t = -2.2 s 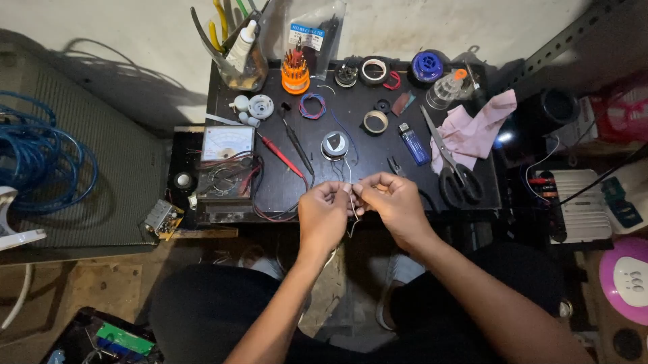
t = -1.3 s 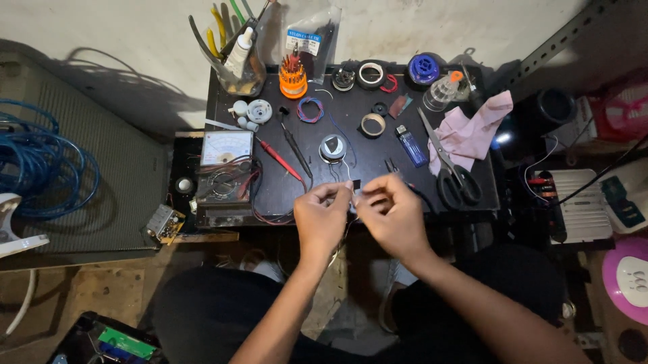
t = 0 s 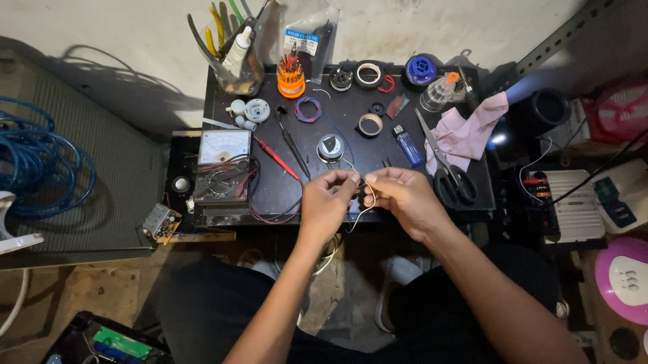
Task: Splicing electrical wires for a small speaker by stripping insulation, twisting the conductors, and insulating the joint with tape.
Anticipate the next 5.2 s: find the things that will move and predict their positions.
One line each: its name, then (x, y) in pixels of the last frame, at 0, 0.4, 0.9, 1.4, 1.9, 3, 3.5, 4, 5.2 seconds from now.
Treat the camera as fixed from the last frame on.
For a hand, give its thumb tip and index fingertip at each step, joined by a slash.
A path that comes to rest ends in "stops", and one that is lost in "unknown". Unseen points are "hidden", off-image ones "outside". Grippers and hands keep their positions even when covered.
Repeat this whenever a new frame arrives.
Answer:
right hand: (367, 178)/(365, 179) (364, 183)/(363, 181) (362, 190)/(358, 186) (359, 189)/(359, 183) (365, 186)/(362, 183) stops

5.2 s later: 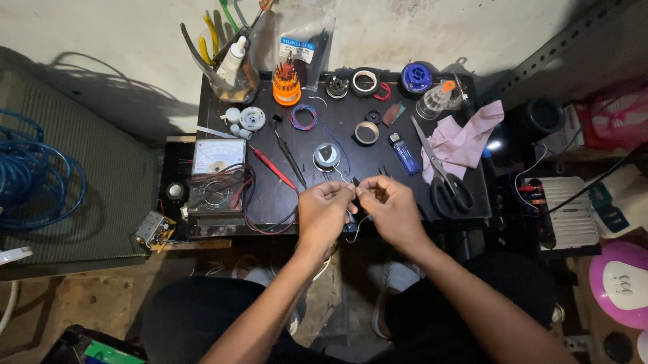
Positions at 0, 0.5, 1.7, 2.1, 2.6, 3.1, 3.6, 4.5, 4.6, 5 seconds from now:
left hand: (351, 189)/(354, 189) (351, 186)/(355, 188) (349, 181)/(355, 183) (344, 187)/(350, 192) (347, 187)/(351, 193) (342, 187)/(341, 190) (340, 183)/(340, 189) (357, 182)/(356, 179) stops
right hand: (362, 193)/(358, 190) (360, 192)/(367, 183) (360, 188)/(358, 185) (356, 193)/(352, 192) (359, 191)/(357, 192) (353, 189)/(349, 191) (351, 187)/(347, 192) (361, 186)/(360, 185) (361, 188)/(361, 185) (362, 188)/(368, 177)

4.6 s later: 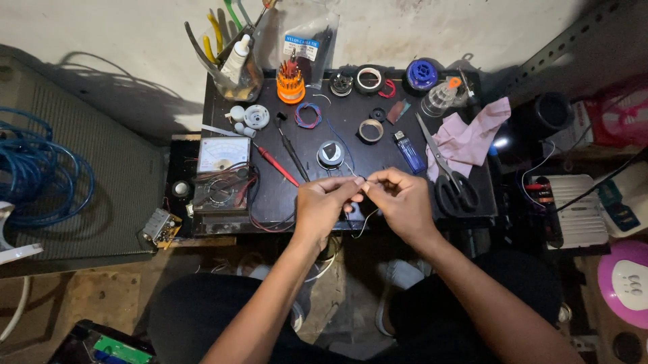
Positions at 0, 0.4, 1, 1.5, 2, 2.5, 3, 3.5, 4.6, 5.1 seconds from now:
thin white speaker wire: (374, 210) (367, 212) (377, 208) (379, 206) (368, 216) (364, 218) (368, 213) (372, 208) (380, 198) (378, 202)
left hand: (361, 182)/(361, 178) (358, 183)/(359, 180) (355, 180)/(358, 174) (357, 182)/(361, 182) (354, 189)/(355, 196) (347, 185)/(348, 190) (346, 182)/(351, 179) (359, 180)/(358, 175) (351, 170)/(362, 169) (359, 173)/(362, 175)

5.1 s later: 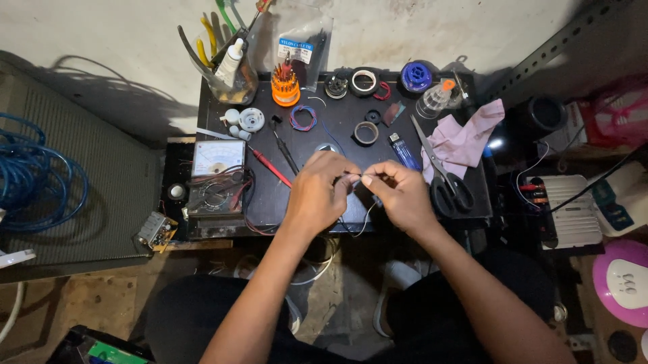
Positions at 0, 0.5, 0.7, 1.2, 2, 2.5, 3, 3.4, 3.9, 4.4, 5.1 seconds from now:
thin white speaker wire: (374, 204) (370, 204) (367, 206) (366, 209) (368, 207) (364, 215) (366, 217) (368, 215) (353, 221) stops
left hand: (355, 175)/(358, 177) (353, 176)/(355, 175) (351, 175)/(354, 175) (350, 181)/(353, 179) (342, 176)/(355, 179) (341, 176)/(350, 177) (345, 179)/(360, 179) (343, 186)/(355, 184) (322, 192)/(320, 211) (341, 209)/(346, 211) (342, 198)/(345, 200)
right hand: (367, 178)/(364, 177) (363, 177)/(364, 176) (361, 176)/(367, 173) (359, 181)/(363, 181) (360, 180)/(359, 179) (360, 179)/(358, 180) (364, 179)/(363, 180) (362, 190)/(362, 187) (358, 210)/(354, 209) (355, 209)/(348, 207) (353, 219)/(350, 205)

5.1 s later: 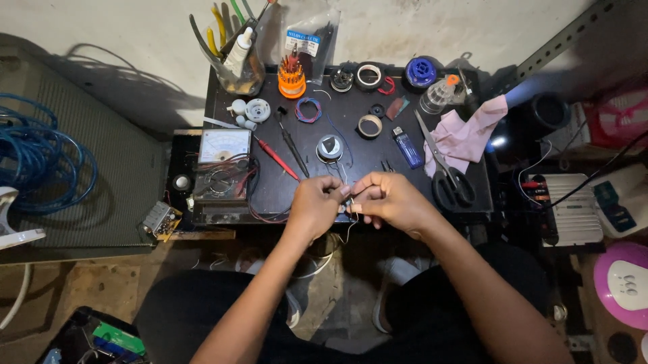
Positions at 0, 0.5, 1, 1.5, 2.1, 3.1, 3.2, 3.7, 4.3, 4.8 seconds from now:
thin white speaker wire: (355, 214) (356, 212) (357, 214) (353, 214) (328, 208) (323, 195) (324, 189) (327, 183) (326, 196) (326, 196)
small piece of black tape: (348, 200) (350, 197) hidden hidden hidden hidden hidden hidden (329, 186) (329, 186)
left hand: (345, 188)/(347, 190) (345, 185)/(349, 188) (345, 182)/(351, 187) (342, 189)/(348, 188) (330, 194)/(341, 198) (331, 184)/(333, 187) (330, 184)/(333, 189) (325, 173)/(320, 187) (322, 159)/(321, 164) (317, 150)/(318, 152)
right hand: (355, 209)/(352, 196) (357, 205)/(353, 193) (350, 200)/(348, 200) (345, 204)/(343, 207) (325, 166)/(317, 137) (370, 120)/(375, 105) (409, 114)/(411, 101) (433, 151)/(434, 142) (380, 141)/(385, 121) (369, 134)/(370, 125)

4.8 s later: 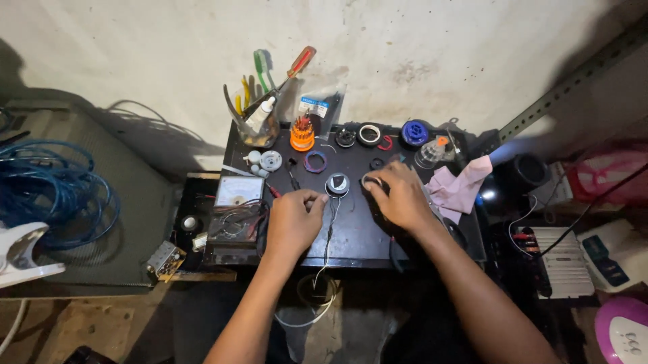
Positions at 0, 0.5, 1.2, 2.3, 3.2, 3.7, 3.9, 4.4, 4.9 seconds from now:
black tape roll with white core: (370, 134) (368, 134) (393, 109) (407, 167) (412, 174) (415, 173) (408, 172) (384, 185) (377, 187)
small red wire coil: (385, 143) (381, 138) (374, 130) (389, 197) (331, 181) (324, 163) stops
left hand: (322, 199)/(323, 200) (298, 179)/(301, 181) (335, 228)/(334, 237) (368, 209)/(363, 188) (328, 185)/(323, 180) (318, 175)/(316, 170) (359, 169)/(361, 163) (365, 183)/(371, 187) (357, 179)/(362, 190)
right hand: (368, 186)/(369, 178) (367, 149)/(369, 142) (401, 116)/(398, 111) (430, 173)/(415, 167) (433, 170)/(428, 168) (436, 173)/(423, 168) (429, 175)/(415, 169) (403, 182)/(389, 171) (371, 204)/(376, 192)

